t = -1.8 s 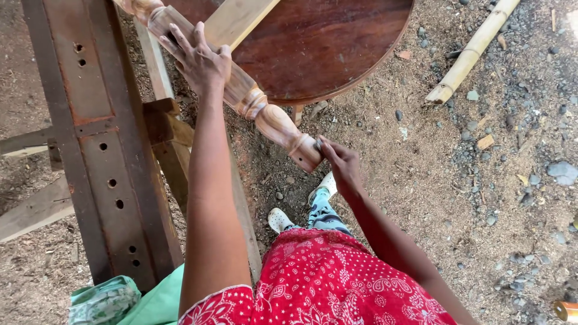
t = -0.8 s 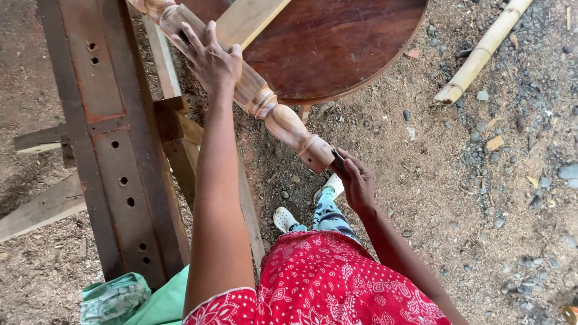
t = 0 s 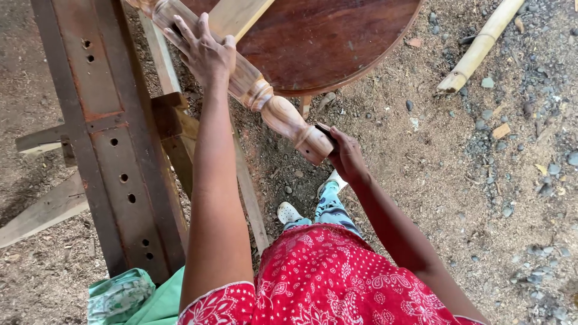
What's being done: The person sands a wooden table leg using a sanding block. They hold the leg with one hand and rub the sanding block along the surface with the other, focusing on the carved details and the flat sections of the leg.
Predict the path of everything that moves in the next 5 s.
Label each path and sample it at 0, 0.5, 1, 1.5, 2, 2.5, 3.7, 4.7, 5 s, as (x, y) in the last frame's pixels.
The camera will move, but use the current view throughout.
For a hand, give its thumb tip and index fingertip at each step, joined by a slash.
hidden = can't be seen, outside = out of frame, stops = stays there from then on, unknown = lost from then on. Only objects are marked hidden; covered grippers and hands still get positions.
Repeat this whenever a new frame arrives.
dark gray sanding block: (327, 138) (327, 138) (331, 146) (342, 163) (335, 151) (332, 159) (326, 162) (326, 161) (333, 164)
right hand: (334, 128)/(317, 126) (334, 132)/(320, 130) (337, 136)/(321, 134) (353, 157)/(344, 149) (340, 139)/(329, 130) (338, 141)/(325, 135) (322, 134)/(307, 132) (325, 136)/(305, 135) (340, 150)/(324, 151)

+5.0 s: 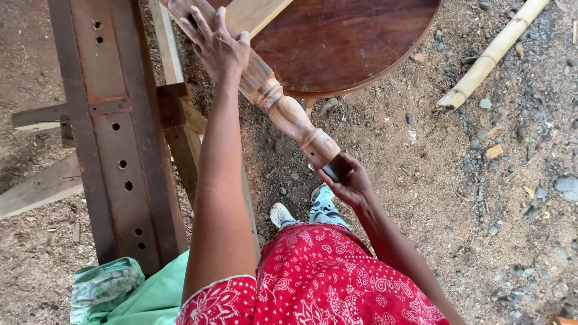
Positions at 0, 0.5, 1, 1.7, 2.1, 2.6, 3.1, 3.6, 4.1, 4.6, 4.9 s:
carved wooden table leg with attached rail: (254, 72) (253, 72) (252, 72) (249, 73) (250, 69) (252, 69) (247, 60) (227, 72) (227, 72) (209, 72) (211, 70)
dark gray sanding block: (337, 168) (342, 167) (342, 164) (338, 153) (334, 150) (327, 158) (311, 144) (301, 143) (295, 142) (288, 147) (287, 142)
left hand: (237, 36)/(214, 4) (236, 36)/(212, 3) (236, 37)/(212, 3) (233, 35)/(209, 4) (234, 35)/(210, 5) (237, 33)/(213, 5) (240, 18)/outside (312, 181)/(301, 156) (317, 147)/(295, 137) (299, 154)/(285, 146) (296, 151)/(282, 143)
right hand: (345, 154)/(329, 154) (355, 158)/(341, 153) (356, 154)/(341, 152) (345, 146)/(336, 136) (342, 157)/(338, 147) (319, 171)/(314, 159) (306, 158)/(299, 146) (311, 154)/(297, 143) (289, 111)/(281, 86) (198, 75)/(189, 29) (205, 66)/(194, 20)

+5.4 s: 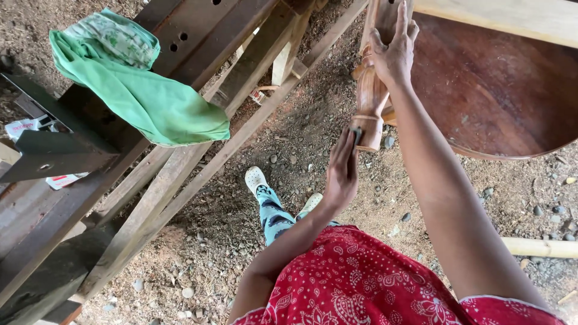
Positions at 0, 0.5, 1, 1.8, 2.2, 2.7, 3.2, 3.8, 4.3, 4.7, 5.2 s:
carved wooden table leg with attached rail: (379, 34) (379, 32) (377, 33) (378, 34) (387, 28) (395, 30) (406, 29) (403, 28) (407, 29) (404, 31) (402, 29)
dark gray sanding block: (356, 135) (357, 138) (354, 136) (365, 122) (368, 118) (365, 119) (357, 129) (355, 155) (365, 145) (360, 147) (363, 153)
left hand: (350, 151)/(351, 134) (355, 152)/(354, 134) (351, 146)/(352, 130) (363, 140)/(364, 121) (369, 136)/(374, 116) (362, 135)/(364, 118) (353, 140)/(354, 127) (351, 158)/(354, 143) (362, 156)/(366, 138) (359, 158)/(359, 139) (354, 144)/(365, 133)
right hand: (372, 33)/(408, 2) (369, 31)/(407, 2) (369, 31)/outside (371, 32)/(406, 0) (372, 34)/(406, 7) (377, 32)/(413, 9) (383, 35)/(421, 10) (379, 34)/(420, 10) (386, 32)/(427, 9) (381, 36)/(423, 10) (382, 30)/(416, 11)

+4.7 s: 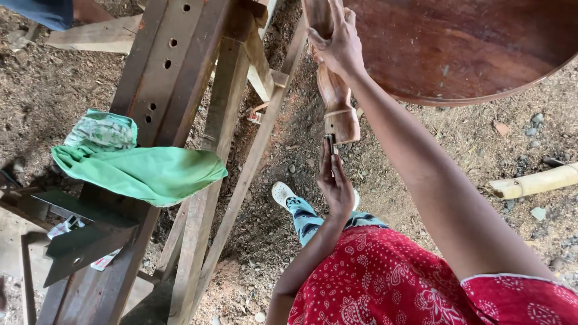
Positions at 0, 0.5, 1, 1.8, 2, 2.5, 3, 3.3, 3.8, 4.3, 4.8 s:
carved wooden table leg with attached rail: (321, 18) (320, 15) (318, 17) (331, 29) (336, 47) (338, 42) (342, 38) (332, 32) (332, 35) (326, 36) (325, 33)
dark gray sanding block: (330, 144) (337, 146) (333, 150) (332, 133) (341, 140) (336, 134) (318, 152) (312, 104) (338, 82) (345, 77) (343, 76)
left hand: (332, 155)/(326, 136) (324, 142)/(331, 127) (321, 141)/(323, 124) (326, 138)/(329, 123) (339, 150)/(343, 137) (337, 141)/(340, 131) (307, 150)/(313, 142) (312, 108)/(314, 100) (333, 83)/(335, 76) (344, 89)/(345, 76) (362, 81)/(364, 77)
right hand: (306, 30)/outside (305, 23)/outside (305, 26)/outside (323, 74)/(353, 35) (335, 111)/(356, 74) (340, 84)/(341, 91) (363, 102)/(355, 101) (331, 98)/(348, 97) (356, 90)/(351, 89) (322, 110)/(353, 103) (322, 112)/(351, 108)

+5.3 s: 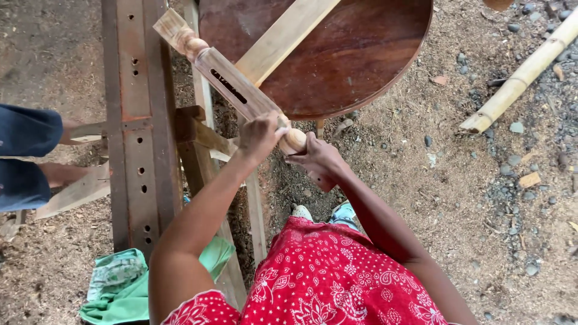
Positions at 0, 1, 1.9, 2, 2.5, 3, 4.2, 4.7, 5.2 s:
dark gray sanding block: (281, 126) (278, 131) (285, 129) (283, 128) (270, 143) (267, 146) (284, 138) (285, 138) (303, 121)
left hand: (282, 130)/(276, 124) (284, 129)/(273, 126) (290, 127)/(277, 124) (291, 127)/(281, 119) (274, 139)/(273, 137) (272, 140)/(271, 137) (274, 148)/(281, 127) (279, 137)/(286, 123) (299, 118)/(301, 109)
right hand: (287, 161)/(308, 146) (288, 164)/(306, 145) (294, 164)/(311, 145) (295, 165)/(312, 144) (292, 158)/(308, 134) (291, 161)/(309, 139) (293, 160)/(310, 139) (295, 161)/(315, 128) (293, 164)/(314, 142)

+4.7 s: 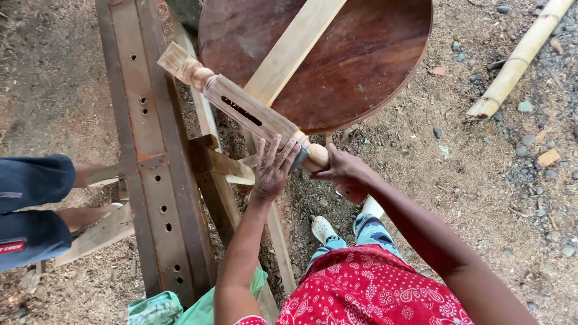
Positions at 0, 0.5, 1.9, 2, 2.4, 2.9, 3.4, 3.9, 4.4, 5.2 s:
carved wooden table leg with attached rail: (265, 121) (263, 122) (289, 114) (289, 112) (285, 113) (286, 119) stops
dark gray sanding block: (299, 158) (314, 138) (331, 139) (336, 131) (335, 122) (317, 157) (323, 146) (325, 144) (328, 136) hidden
left hand: (292, 158)/(298, 144) (309, 136)/(310, 127) (320, 142)/(322, 123) (321, 134)/(326, 115) (324, 129)/(322, 128) (308, 160)/(310, 142) (313, 150)/(316, 132) (317, 150)/(317, 128) (318, 144)/(318, 123) (330, 131)/(329, 129)
right hand: (311, 180)/(326, 144) (310, 183)/(326, 157) (342, 175)/(342, 151) (348, 172)/(355, 150) (345, 170)/(353, 146) (343, 172)/(353, 152) stops

